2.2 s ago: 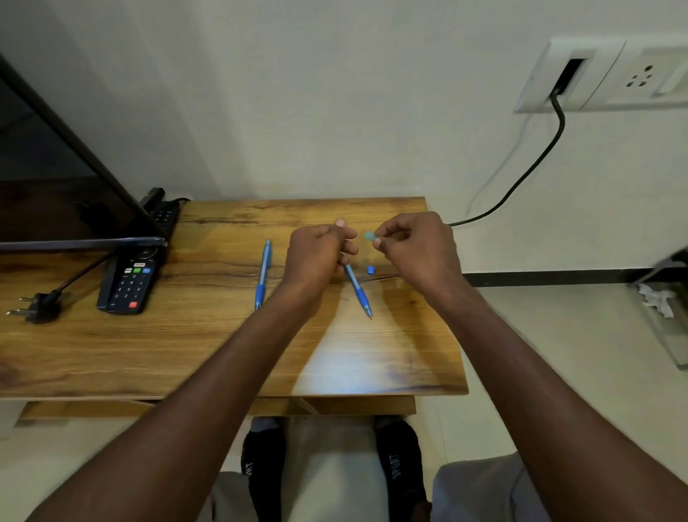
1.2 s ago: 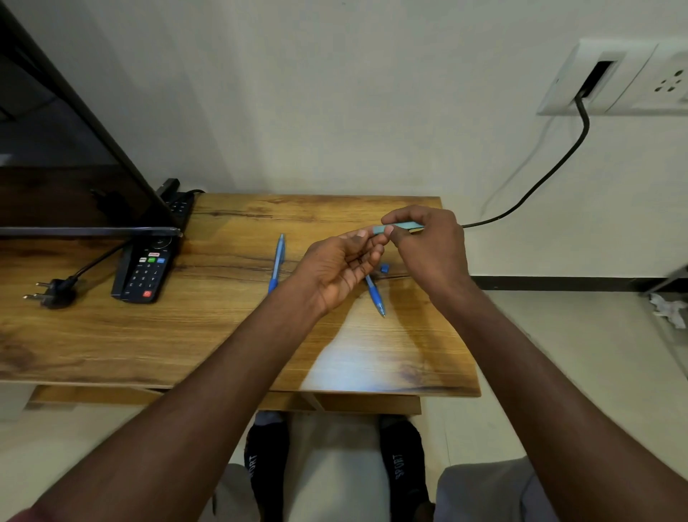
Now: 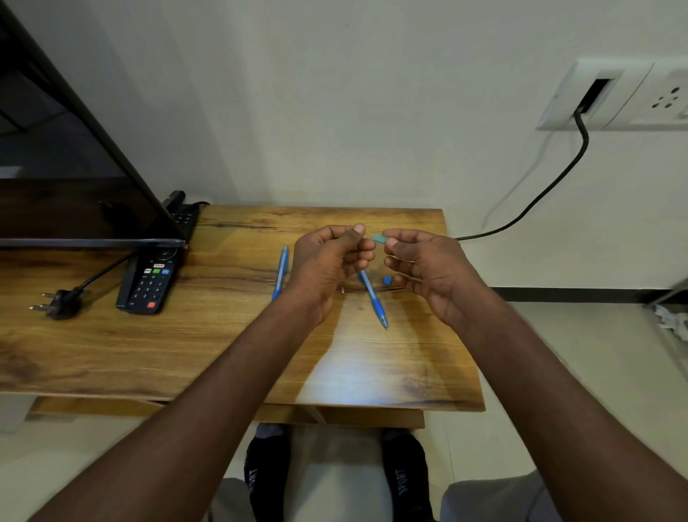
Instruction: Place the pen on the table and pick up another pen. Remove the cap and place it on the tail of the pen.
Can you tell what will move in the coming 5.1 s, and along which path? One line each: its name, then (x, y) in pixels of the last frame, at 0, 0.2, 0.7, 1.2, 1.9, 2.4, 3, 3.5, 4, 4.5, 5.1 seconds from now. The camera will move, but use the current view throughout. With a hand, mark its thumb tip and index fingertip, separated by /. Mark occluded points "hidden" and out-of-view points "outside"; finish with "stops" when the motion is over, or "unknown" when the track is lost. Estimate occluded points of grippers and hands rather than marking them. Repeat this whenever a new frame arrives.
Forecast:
blue mechanical pencil: hidden hidden (293, 335) (293, 335) (293, 335) (293, 335) (293, 335) (297, 332) (331, 292) (324, 290) (323, 293)
teal pencil lead tube: (381, 239) (378, 239) (381, 268) (397, 298) (404, 311) stops
thin pencil lead: (368, 236) (367, 237) (363, 239) (360, 252) (355, 255) (350, 258) hidden hidden hidden hidden hidden
left hand: (362, 232)/(363, 236) (357, 228)/(359, 233) (347, 221)/(347, 226) (347, 236)/(345, 242) (359, 255)/(356, 261) (344, 248)/(341, 254) (317, 282)/(308, 283) (325, 286)/(325, 271) (342, 263)/(344, 250) stops
right hand: (389, 245)/(383, 236) (384, 243)/(382, 239) (379, 261)/(377, 254) (390, 288)/(388, 279) (399, 271)/(397, 274) (351, 270)/(354, 256) (352, 262)/(351, 251) (354, 256)/(354, 245) (360, 228)/(356, 224) stops

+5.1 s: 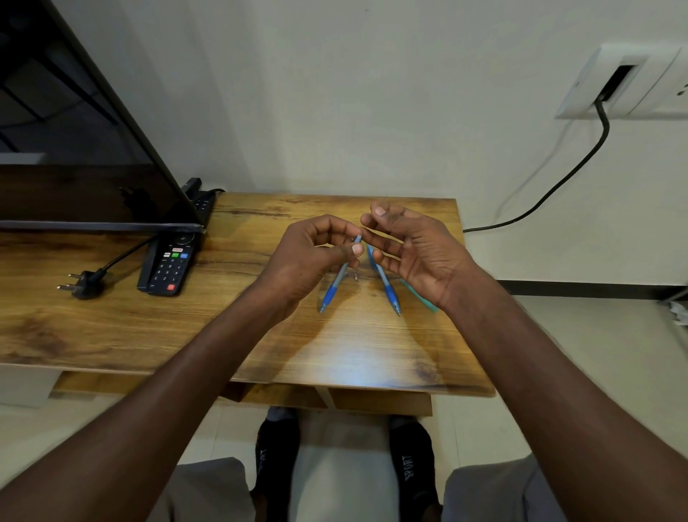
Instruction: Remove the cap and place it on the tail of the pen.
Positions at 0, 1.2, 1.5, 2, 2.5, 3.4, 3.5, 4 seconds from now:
blue mechanical pencil: (340, 276) (343, 270) (336, 286) (316, 295) (307, 299) (323, 284) stops
tiny pencil eraser plug: (356, 277) (356, 277) (356, 277) (356, 277) (356, 262) (355, 234) stops
left hand: (359, 249)/(357, 238) (357, 241)/(356, 220) (350, 252)/(350, 239) (333, 260)/(323, 244) (333, 261)/(324, 245) (345, 253)/(335, 237) stops
right hand: (374, 214)/(372, 211) (383, 223)/(379, 218) (405, 231)/(401, 228) (364, 264)/(362, 264) (357, 270)/(362, 268) (364, 236)/(358, 225) (363, 238)/(356, 228) (358, 239)/(351, 226)

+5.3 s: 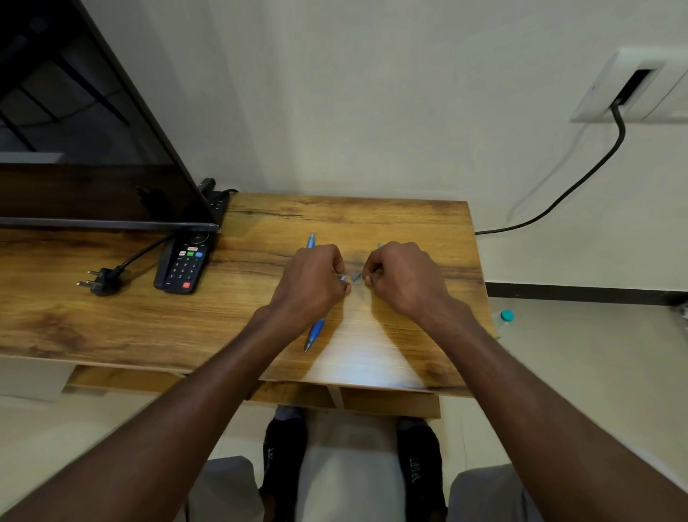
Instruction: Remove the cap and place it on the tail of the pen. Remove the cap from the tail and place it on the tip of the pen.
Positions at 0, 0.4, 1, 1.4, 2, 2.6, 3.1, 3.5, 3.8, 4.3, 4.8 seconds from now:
teal pencil lead tube: (432, 295) (432, 295) (432, 296) (418, 280) (404, 233) (408, 238) (409, 237) (407, 238) (402, 244) (394, 239) (404, 256)
small blue tube cap: (412, 270) (412, 270) (415, 269) (412, 268) hidden hidden hidden hidden hidden (383, 235) (396, 251)
left hand: (349, 286)/(342, 269) (360, 261)/(350, 258) (410, 264)/(419, 252) (406, 266)/(411, 262) (387, 223)/(385, 223) (385, 234)/(381, 233) (382, 237)/(377, 235) (382, 242)/(377, 237) (378, 247)/(372, 242) (377, 231)/(380, 236) (370, 238)/(363, 248)
right hand: (374, 273)/(366, 275) (405, 249)/(394, 250) (417, 288)/(431, 273) (421, 276)/(430, 271) (398, 234)/(402, 229) (398, 240)/(401, 229) (399, 237)/(398, 227) (396, 241)/(395, 231) (391, 246)/(389, 236) (390, 240)/(389, 232) (400, 254)/(404, 249)

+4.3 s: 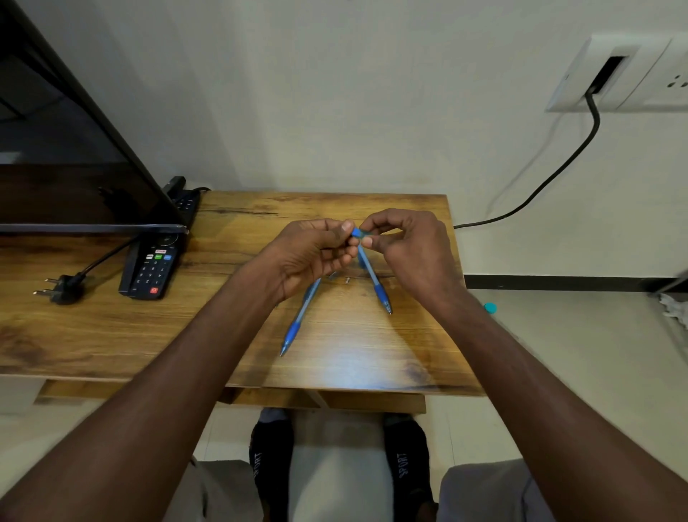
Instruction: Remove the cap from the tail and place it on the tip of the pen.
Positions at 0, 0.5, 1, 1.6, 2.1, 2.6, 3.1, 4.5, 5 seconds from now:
blue mechanical pencil: (301, 314) (301, 314) (301, 314) (298, 319) (298, 305) (308, 283) (306, 282) (317, 273) (317, 272)
teal pencil lead tube: (368, 237) (380, 253) (392, 267) hidden hidden hidden hidden hidden hidden
small blue tube cap: (357, 232) (373, 248) (386, 261) hidden hidden hidden hidden hidden hidden
tiny pencil eraser plug: (347, 280) (347, 280) (347, 280) hidden hidden (338, 241) (340, 242) hidden hidden
left hand: (352, 228)/(355, 233) (346, 235)/(338, 246) (324, 277)/(305, 274) (331, 289)/(308, 280) (330, 277)/(307, 278) (340, 258)/(322, 255) (338, 261)/(321, 256) (341, 271)/(325, 264) (338, 272)/(326, 262)
right hand: (365, 237)/(364, 229) (377, 251)/(381, 246) (389, 265)/(396, 259) (354, 273)/(348, 274) (349, 256)/(347, 257) (348, 237)/(337, 231) (346, 244)/(342, 223) (350, 252)/(338, 239) (352, 253)/(340, 239)

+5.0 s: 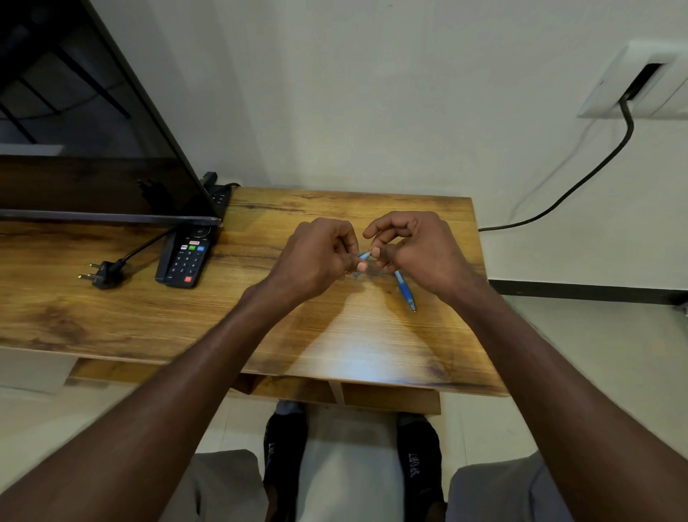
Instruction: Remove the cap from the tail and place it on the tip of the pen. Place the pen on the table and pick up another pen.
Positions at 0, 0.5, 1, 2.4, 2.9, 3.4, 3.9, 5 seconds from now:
blue mechanical pencil: (348, 267) (332, 275) (317, 276) (320, 273) (323, 277) (336, 267) (353, 250) (390, 231)
translucent blue pencil end cap: (359, 273) (359, 273) hidden (364, 244) (359, 248) (358, 228) (379, 212) (417, 195)
left hand: (366, 268)/(354, 259) (359, 262)/(346, 256) (346, 255)/(331, 253) (348, 260)/(337, 257) (353, 259)/(342, 258) (355, 238)/(345, 245) (359, 247)/(357, 248) (365, 269)/(359, 265)
right hand: (380, 251)/(369, 237) (371, 248)/(365, 233) (364, 265)/(352, 258) (369, 242)/(362, 234) (367, 242)/(359, 238) (364, 230)/(362, 223) (376, 219)/(372, 211) (426, 183)/(393, 197)

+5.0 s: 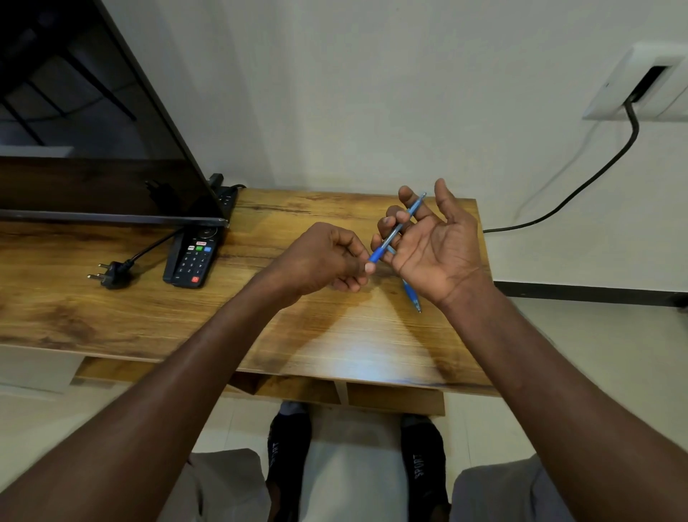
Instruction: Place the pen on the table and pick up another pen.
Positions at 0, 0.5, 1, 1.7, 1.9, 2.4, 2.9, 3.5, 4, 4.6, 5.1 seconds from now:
blue mechanical pencil: (396, 231) (425, 239) (431, 239) (434, 238) (433, 239) (433, 237) (433, 236) (435, 239) (436, 237) (435, 233) (436, 231)
translucent blue pencil end cap: (423, 196) (461, 212) (470, 209) (476, 211) (474, 212) (473, 209) (476, 208) (478, 213) (480, 211) (479, 203) (480, 200)
left hand: (371, 270)/(365, 266) (369, 288)/(378, 277) (380, 279)/(387, 266) (382, 276)/(388, 264) (382, 275)/(389, 263) (382, 274)/(387, 262) (382, 272)/(387, 261) (383, 272)/(388, 258) (384, 271)/(389, 258) (383, 272)/(388, 259) (370, 269)/(384, 265)
right hand: (432, 185)/(399, 199) (458, 200)/(444, 224) (462, 202)/(454, 227) (467, 200)/(458, 226) (466, 202)/(459, 225) (466, 200)/(458, 225) (468, 198)/(458, 225) (468, 204)/(463, 226) (471, 200)/(463, 224) (469, 194)/(461, 220) (471, 191)/(462, 219)

